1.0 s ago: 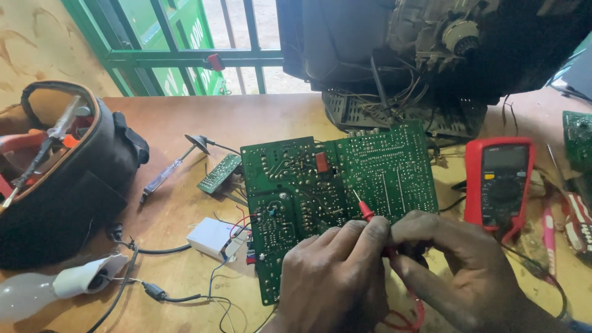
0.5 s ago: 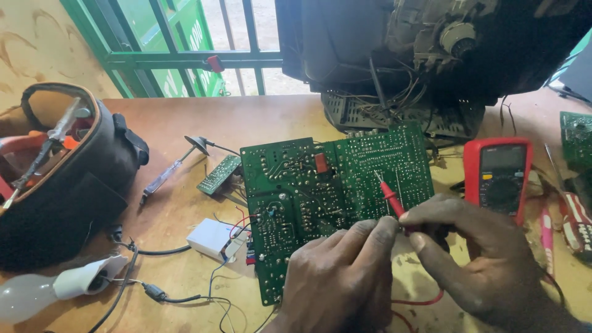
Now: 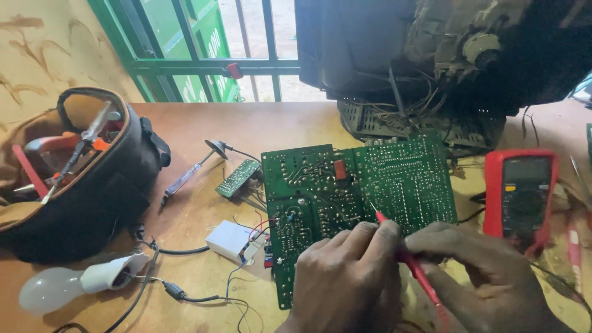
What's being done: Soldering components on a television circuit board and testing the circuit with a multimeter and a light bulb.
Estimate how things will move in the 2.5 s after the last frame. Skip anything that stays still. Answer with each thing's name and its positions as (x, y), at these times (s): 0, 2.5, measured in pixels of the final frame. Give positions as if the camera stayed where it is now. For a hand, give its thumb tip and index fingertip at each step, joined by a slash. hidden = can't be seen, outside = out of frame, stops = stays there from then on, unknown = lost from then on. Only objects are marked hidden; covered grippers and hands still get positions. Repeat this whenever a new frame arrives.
red multimeter test probe: (389, 228) (362, 222)
left hand: (387, 247)/(395, 230) outside
right hand: (416, 266)/(404, 249) (375, 241)/(368, 222)

